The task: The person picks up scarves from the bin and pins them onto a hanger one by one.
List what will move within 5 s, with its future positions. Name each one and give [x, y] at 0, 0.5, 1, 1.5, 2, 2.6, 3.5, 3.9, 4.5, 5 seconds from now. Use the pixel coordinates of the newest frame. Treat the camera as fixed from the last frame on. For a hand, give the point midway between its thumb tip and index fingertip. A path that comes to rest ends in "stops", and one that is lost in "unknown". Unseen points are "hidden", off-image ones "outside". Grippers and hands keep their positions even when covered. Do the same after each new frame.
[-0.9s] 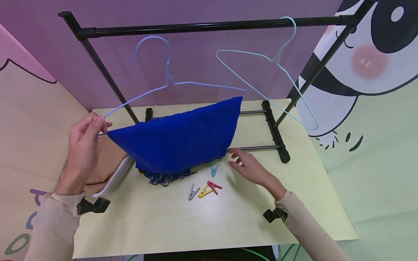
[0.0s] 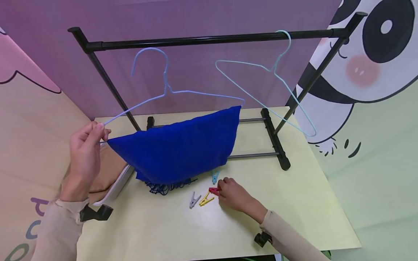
blue wire hanger: [168, 91] [171, 87] [182, 110] [182, 99] [185, 96] [189, 94] [193, 91] [193, 91] [198, 93] [201, 100]
blue fringed scarf: [179, 148] [181, 145] [179, 157] [182, 153] [183, 151] [185, 152] [184, 156] [185, 155] [187, 159] [192, 163]
red clothespin: [214, 191] [218, 190] [210, 185] [199, 172] [193, 159] [182, 142] [150, 128] [142, 129] [142, 133] [146, 133]
left hand: [115, 133] [117, 130] [116, 125] [119, 126] [123, 125] [127, 122] [130, 121] [130, 120] [135, 122] [138, 124]
right hand: [227, 190] [228, 187] [217, 183] [207, 171] [199, 157] [193, 145] [161, 129] [152, 129] [150, 132] [154, 133]

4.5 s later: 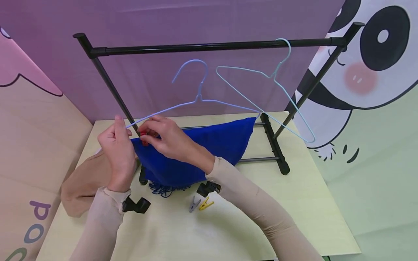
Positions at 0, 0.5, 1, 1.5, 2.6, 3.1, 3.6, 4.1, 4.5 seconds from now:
blue wire hanger: [199, 99] [202, 105] [195, 103] [190, 102] [178, 98] [173, 98] [170, 99] [172, 101] [172, 102]
blue fringed scarf: [187, 164] [192, 167] [185, 159] [182, 159] [182, 155] [178, 154] [176, 154] stops
red clothespin: [144, 138] [148, 138] [140, 138] [135, 138] [126, 137] [122, 137] [119, 138] stops
left hand: [137, 127] [140, 128] [131, 130] [126, 130] [114, 130] [109, 129] stops
right hand: [152, 136] [155, 137] [174, 144] [189, 154] [220, 175] [220, 186] [220, 199] [221, 202] [222, 202]

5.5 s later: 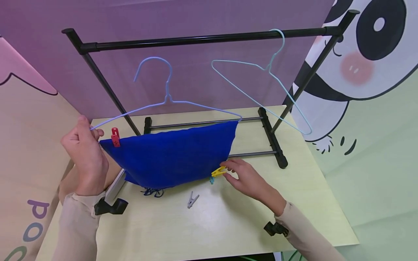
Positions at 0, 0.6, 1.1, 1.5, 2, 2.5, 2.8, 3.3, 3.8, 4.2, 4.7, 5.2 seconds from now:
blue wire hanger: [168, 100] [169, 101] [170, 101] [171, 101] [174, 104] [174, 105] [174, 109] [181, 113] [174, 109] [171, 107] [173, 110] [181, 120]
blue fringed scarf: [173, 154] [174, 156] [172, 156] [173, 156] [173, 158] [174, 158] [175, 160] [175, 161] [172, 162] [172, 162] [173, 164] [177, 169]
red clothespin: [116, 137] [116, 138] [116, 138] [116, 137] [117, 137] [119, 136] [121, 137] [123, 136] [118, 138] [115, 138] [116, 139] [124, 142]
yellow clothespin: [219, 171] [226, 151] [229, 134] [231, 127] [233, 128] [234, 129] [231, 132] [230, 133] [229, 133] [229, 133] [230, 138] [234, 145]
left hand: [101, 129] [102, 129] [102, 129] [102, 128] [103, 128] [105, 126] [105, 128] [108, 126] [104, 127] [100, 126] [102, 127] [111, 128]
right hand: [229, 170] [237, 150] [240, 135] [242, 128] [243, 130] [242, 129] [239, 132] [235, 137] [238, 132] [238, 130] [238, 131] [222, 138]

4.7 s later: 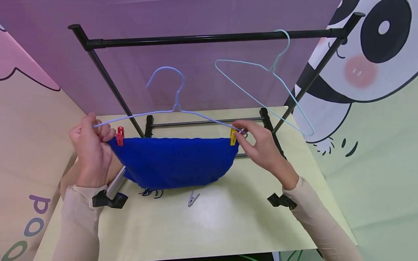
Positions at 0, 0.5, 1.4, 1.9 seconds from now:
blue wire hanger: [177, 109] [185, 118] [186, 112] [189, 102]
blue fringed scarf: [176, 162] [180, 167] [185, 166] [188, 156]
red clothespin: [120, 136] [128, 139] [138, 137] [139, 126]
yellow clothespin: [233, 137] [237, 145] hidden hidden
left hand: [106, 123] [115, 125] [129, 127] [132, 113]
right hand: [241, 131] [225, 137] [220, 128] [223, 118]

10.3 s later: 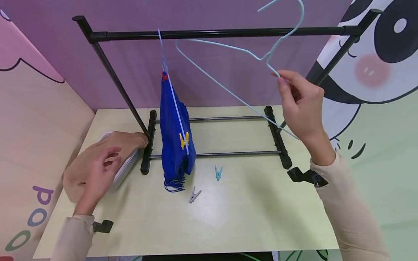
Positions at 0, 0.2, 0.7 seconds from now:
mint wire hanger: [266, 59] [266, 60] [247, 78]
left hand: [132, 152] [129, 154] [117, 158]
right hand: [283, 80] [281, 83] [263, 100]

